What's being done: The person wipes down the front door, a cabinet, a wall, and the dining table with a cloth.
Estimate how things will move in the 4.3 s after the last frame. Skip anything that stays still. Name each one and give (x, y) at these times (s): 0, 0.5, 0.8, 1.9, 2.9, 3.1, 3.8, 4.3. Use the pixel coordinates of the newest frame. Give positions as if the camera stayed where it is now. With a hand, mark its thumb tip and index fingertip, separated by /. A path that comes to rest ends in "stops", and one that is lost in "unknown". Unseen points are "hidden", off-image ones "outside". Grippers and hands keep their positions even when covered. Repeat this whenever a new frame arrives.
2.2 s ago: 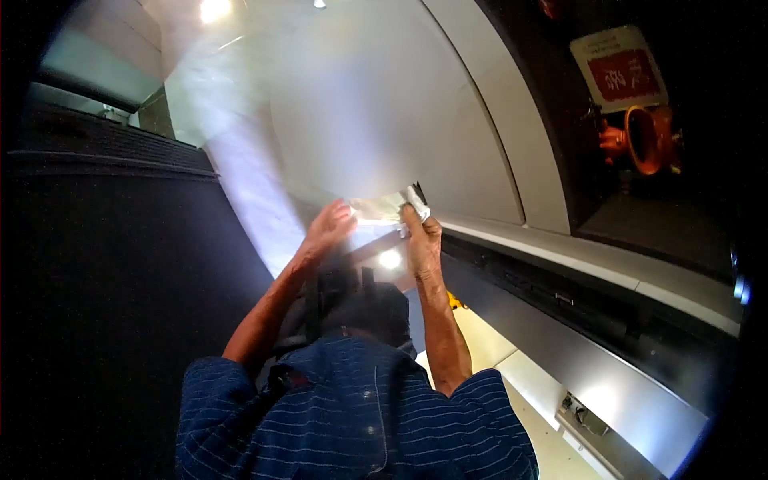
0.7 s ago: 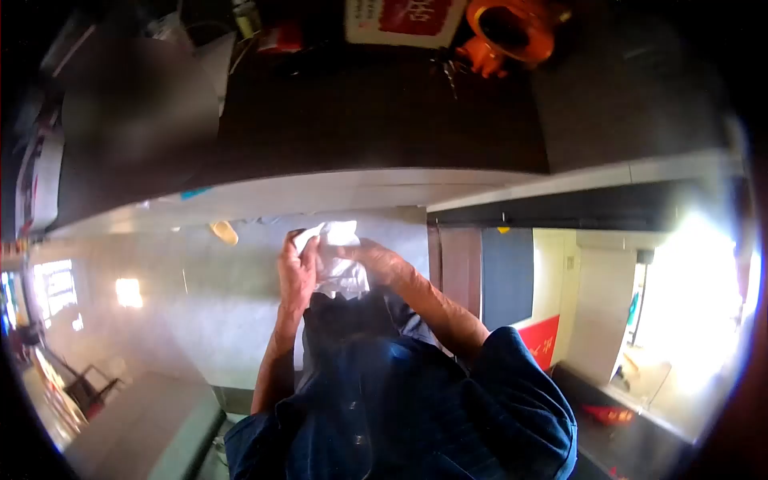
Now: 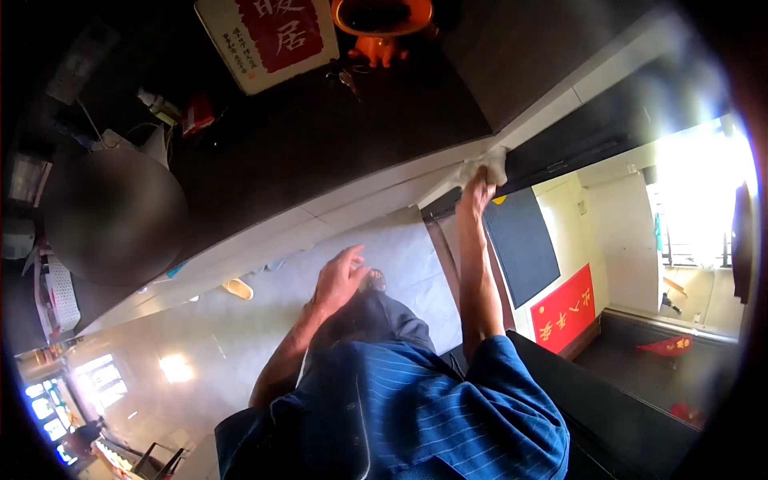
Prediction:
white cleaning cloth: (482, 167) (450, 166) (396, 181) (198, 272) (177, 283) (148, 294) (180, 290) (164, 299)
left hand: (365, 269)/(359, 247) (317, 267)/(312, 251) (277, 267)/(269, 253) (220, 314)/(218, 308) (242, 340)/(241, 333) (232, 356)/(232, 350) (305, 405)/(310, 403) (313, 400)/(319, 397)
right hand: (480, 167)/(475, 165) (449, 167)/(454, 153) (378, 189)/(393, 172) (216, 276)/(195, 272) (192, 283)/(172, 286) (163, 297)/(145, 300) (192, 287)/(175, 295) (173, 297)/(160, 304)

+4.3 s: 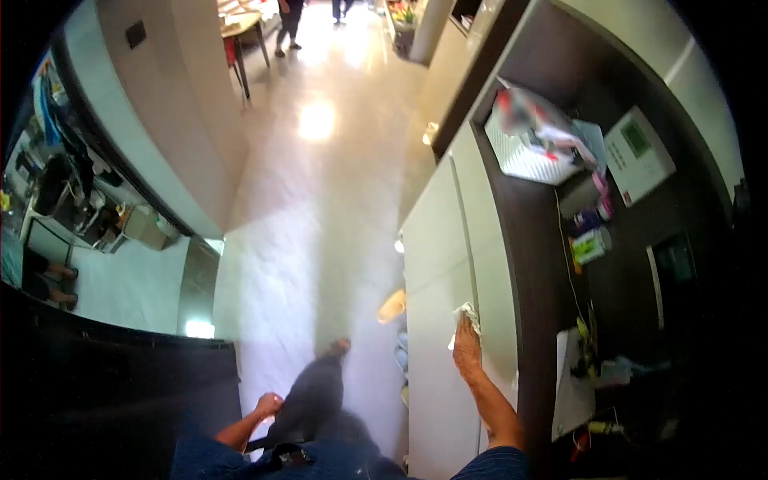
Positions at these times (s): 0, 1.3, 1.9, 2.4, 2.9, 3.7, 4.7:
white cleaning cloth: (466, 322) (444, 439) outside outside outside (455, 462) (454, 299)
left hand: (280, 401)/(281, 405) (284, 405)/(284, 407) (303, 413)/(300, 408) (325, 420)/(323, 415) (337, 428)/(333, 421) (315, 377)/(312, 375) (283, 332)/(282, 335)
right hand: (463, 334)/(463, 313) (436, 454)/(440, 443) outside outside outside (459, 470)/(460, 471) (464, 305)/(460, 300)

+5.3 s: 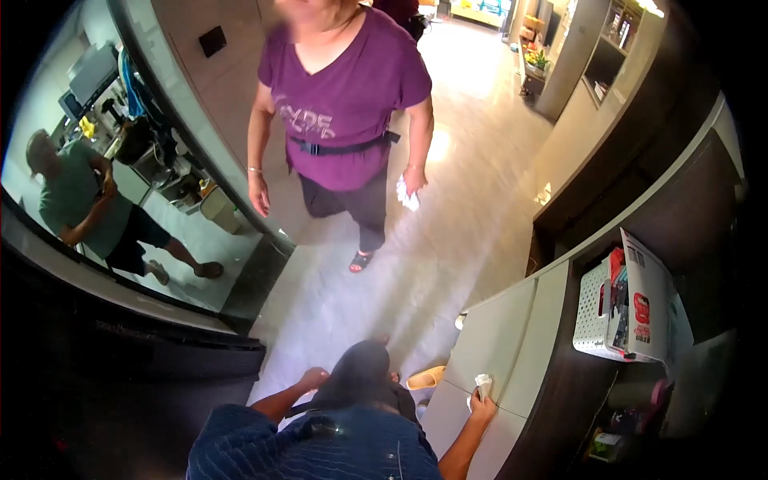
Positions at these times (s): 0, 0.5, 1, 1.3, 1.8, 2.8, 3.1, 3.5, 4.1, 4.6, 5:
white cleaning cloth: (482, 386) (482, 381) (491, 354) (517, 286) (538, 283) outside (485, 455) (531, 365) (519, 280) (491, 310) (464, 311)
left hand: (330, 378)/(327, 380) (346, 343)/(344, 346) (382, 318)/(377, 320) (395, 293)/(391, 294) (392, 289)/(387, 291) (414, 343)/(412, 341) (414, 338)/(412, 336) (417, 312)/(414, 312) (379, 267)/(376, 271) (361, 280)/(357, 284) (431, 274)/(428, 268)
right hand: (487, 396)/(490, 389) (477, 385)/(479, 390) (489, 363)/(492, 358) (524, 296)/(519, 294) (541, 298)/(541, 291) outside (484, 475)/(489, 471) (533, 385)/(536, 380) (520, 290)/(526, 279) (484, 313)/(491, 304) (465, 320)/(462, 318)

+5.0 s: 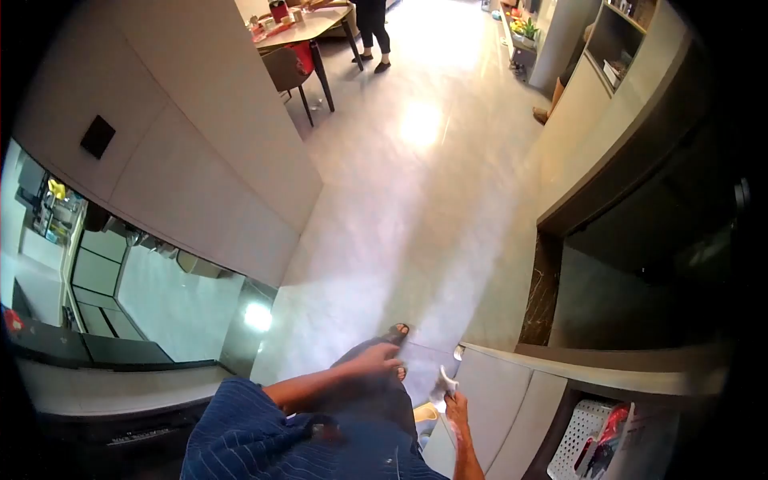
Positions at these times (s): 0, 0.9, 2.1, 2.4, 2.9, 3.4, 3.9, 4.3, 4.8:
white cleaning cloth: (444, 386) (437, 273) (497, 214) (529, 231) (553, 363) (545, 356) (643, 369) (630, 382) (612, 373)
left hand: (399, 364)/(398, 351) (430, 259)/(432, 261) (501, 200)/(493, 206) (526, 225)/(523, 233) (528, 255)/(519, 264) (508, 217)/(502, 223) (520, 226)/(514, 232) (521, 203)/(515, 206) (555, 222)/(549, 223)
right hand: (445, 397)/(442, 393) (442, 276)/(443, 273) (513, 225)/(513, 222) (537, 239)/(555, 237) (554, 361)/(555, 365) (549, 361)/(552, 364) (644, 374)/(646, 379) (626, 385)/(634, 391) (606, 373)/(609, 379)

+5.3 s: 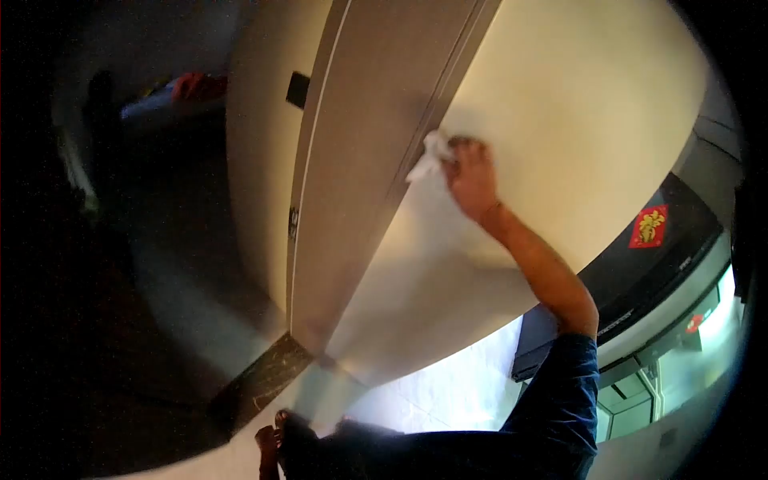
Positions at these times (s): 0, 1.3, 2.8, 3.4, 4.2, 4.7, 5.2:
white cleaning cloth: (432, 156) (497, 281) (497, 133) (502, 206) (447, 358) (400, 359) (319, 372)
left hand: (273, 425)/(276, 432) (301, 370)/(301, 380) (278, 397)/(284, 407) (258, 414)/(262, 417) (290, 396)/(290, 399) (352, 366)/(353, 366) (309, 373)/(298, 365)
right hand: (445, 166)/(442, 150) (516, 289)/(524, 269) (499, 156)/(513, 123) (510, 229)/(519, 198) (451, 362)/(440, 351) (410, 359)/(392, 354) (333, 380)/(320, 375)

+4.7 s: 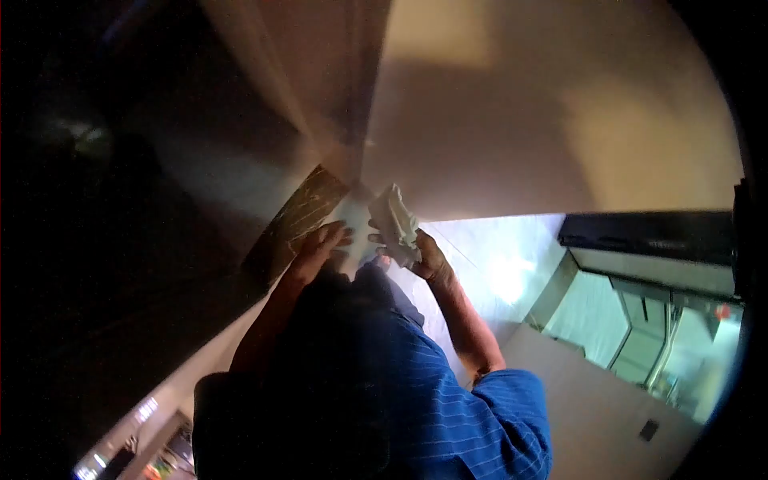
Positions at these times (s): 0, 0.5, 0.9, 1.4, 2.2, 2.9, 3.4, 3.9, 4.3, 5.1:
white cleaning cloth: (395, 224) (294, 243) (250, 293) (287, 323) (324, 427) (334, 412) (314, 407) (299, 403) (217, 449) (142, 446)
left hand: (339, 230)/(345, 226) (274, 252)/(270, 239) (245, 298)/(229, 289) (276, 334)/(274, 331) (322, 436)/(318, 430) (333, 422)/(331, 412) (320, 420)/(317, 412) (304, 407)/(299, 404) (231, 446)/(224, 442) (147, 439)/(145, 438)
right hand: (405, 227)/(387, 217) (313, 251)/(304, 242) (260, 270)/(253, 270) (291, 308)/(279, 297) (317, 422)/(308, 417) (317, 420)/(315, 416) (306, 402)/(296, 403) (288, 403)/(280, 402) (209, 451)/(200, 456) (146, 446)/(138, 452)

